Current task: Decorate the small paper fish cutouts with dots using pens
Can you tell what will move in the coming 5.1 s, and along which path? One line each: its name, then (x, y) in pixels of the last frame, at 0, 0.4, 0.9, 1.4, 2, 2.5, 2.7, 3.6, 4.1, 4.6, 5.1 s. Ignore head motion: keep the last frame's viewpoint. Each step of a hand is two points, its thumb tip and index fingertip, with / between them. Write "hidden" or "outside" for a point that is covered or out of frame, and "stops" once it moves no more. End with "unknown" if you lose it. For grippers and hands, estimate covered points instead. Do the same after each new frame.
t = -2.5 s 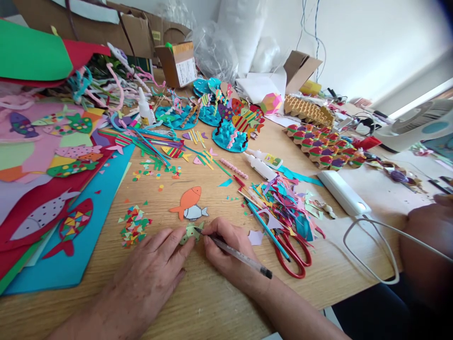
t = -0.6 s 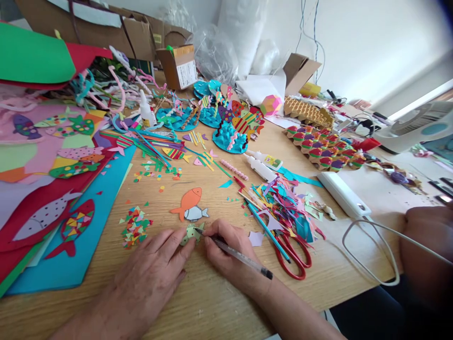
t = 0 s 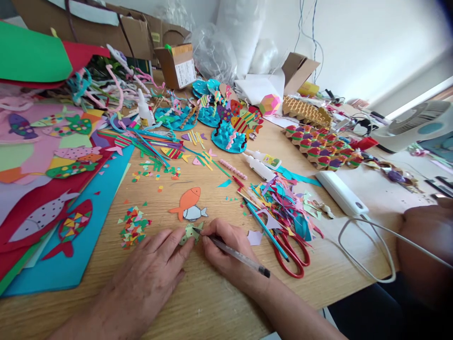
clear ballpoint pen with black ends: (231, 251) (233, 252) (232, 252) (231, 252) (233, 251) (250, 250) (263, 250) (218, 202) (227, 210) stops
red ballpoint pen: (239, 183) (239, 183) (239, 183) (239, 183) (239, 183) (239, 183) (239, 183) (239, 183) (239, 183) (253, 174) (249, 200)
left hand: (172, 257)/(194, 242) (174, 255)/(196, 242) (174, 255)/(195, 242) (173, 256)/(194, 242) (174, 255)/(195, 242) (172, 257)/(194, 242) (175, 259)/(190, 243) (175, 259)/(188, 248) stops
right hand: (208, 239)/(204, 241) (207, 239)/(204, 241) (208, 238)/(204, 241) (207, 239)/(204, 242) (207, 239)/(204, 242) (221, 229)/(218, 234) (237, 223)/(228, 223) (229, 198)/(224, 196) (250, 191)/(248, 193) (264, 191)/(255, 182) (257, 220)/(245, 207)

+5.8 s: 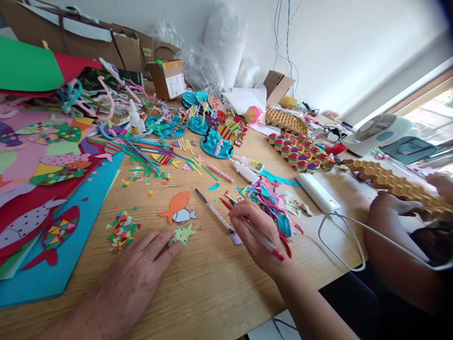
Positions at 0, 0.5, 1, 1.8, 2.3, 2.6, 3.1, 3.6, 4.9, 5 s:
clear ballpoint pen with black ends: (214, 212) (214, 212) (214, 212) (211, 206) (240, 234) (223, 231) (205, 211) stops
red ballpoint pen: (255, 231) (235, 189) (239, 187) stops
teal felt-tip marker: (233, 201) (233, 201) (233, 201) (233, 201) (233, 201) (233, 201) (243, 213) (282, 263) (231, 256) (230, 255)
right hand: (232, 218)/(228, 219) (241, 200)/(225, 195) (218, 212)/(217, 210) (221, 213)/(212, 207) (230, 237)/(230, 226) (222, 231)/(214, 238) (243, 218)/(244, 220) (263, 234)/(248, 228) (200, 241)/(198, 243) (199, 242)/(197, 243)

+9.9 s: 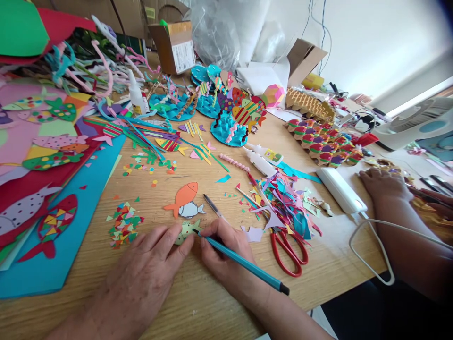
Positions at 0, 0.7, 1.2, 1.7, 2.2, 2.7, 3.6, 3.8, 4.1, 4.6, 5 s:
teal felt-tip marker: (243, 262) (241, 264) (241, 264) (240, 264) (241, 263) (241, 263) (241, 262) (255, 264) (274, 271) (242, 196) (253, 218)
left hand: (167, 254)/(193, 237) (166, 254)/(194, 237) (168, 253)/(193, 238) (168, 253)/(193, 238) (168, 253)/(193, 237) (167, 254)/(192, 237) (165, 253)/(193, 237) (166, 253)/(193, 237) (167, 246)/(187, 236) (172, 242)/(176, 239) (172, 241)/(174, 238)
right hand: (206, 240)/(203, 243) (206, 240)/(203, 242) (205, 240)/(202, 243) (205, 240)/(202, 243) (206, 239)/(202, 243) (206, 238)/(202, 242) (205, 238)/(203, 241) (211, 239)/(211, 242) (233, 227)/(228, 228) (252, 209)/(233, 210) (223, 228)/(210, 224)

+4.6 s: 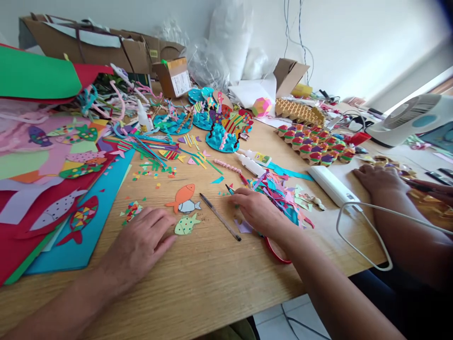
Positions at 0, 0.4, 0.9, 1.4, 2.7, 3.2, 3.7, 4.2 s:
teal felt-tip marker: (233, 193) (241, 209) (241, 209) (241, 209) (241, 209) (241, 209) (241, 209) hidden
light green dotted paper fish: (185, 226) (185, 226) (185, 226) (185, 226) (185, 226) (166, 213) (83, 152) (76, 162)
left hand: (173, 229)/(176, 228) (173, 230)/(175, 228) (171, 230)/(175, 230) (171, 227)/(178, 233) (177, 232)/(184, 222) (149, 209)/(150, 218) (85, 154)/(81, 147) (153, 186)/(161, 181)
right hand: (242, 204)/(227, 206) (215, 218)/(205, 216) (201, 218)/(194, 216) (203, 216)/(198, 220) (203, 221)/(198, 227) (203, 215)/(201, 220) (209, 208)/(205, 214) (213, 204)/(211, 208)

